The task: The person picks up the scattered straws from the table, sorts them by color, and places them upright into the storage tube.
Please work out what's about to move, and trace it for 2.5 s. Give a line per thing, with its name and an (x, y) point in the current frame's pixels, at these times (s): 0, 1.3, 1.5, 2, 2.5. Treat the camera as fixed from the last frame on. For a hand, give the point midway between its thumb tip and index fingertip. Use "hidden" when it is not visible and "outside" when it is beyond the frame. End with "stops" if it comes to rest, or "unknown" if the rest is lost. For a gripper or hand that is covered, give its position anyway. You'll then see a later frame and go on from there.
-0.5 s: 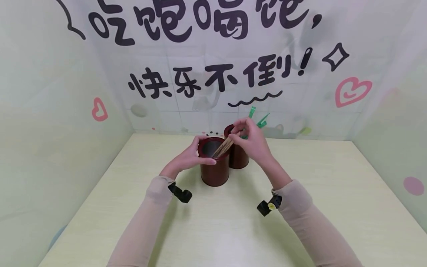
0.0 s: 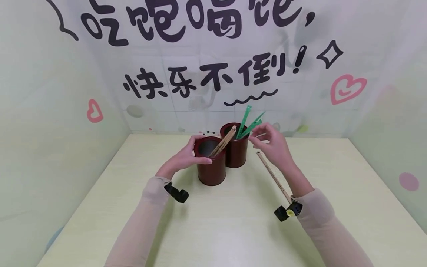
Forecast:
brown paper-wrapped straw: (274, 178) (276, 176) (274, 168) (278, 130) (241, 123)
right hand: (245, 135) (268, 174) (267, 167) (268, 138) (232, 126)

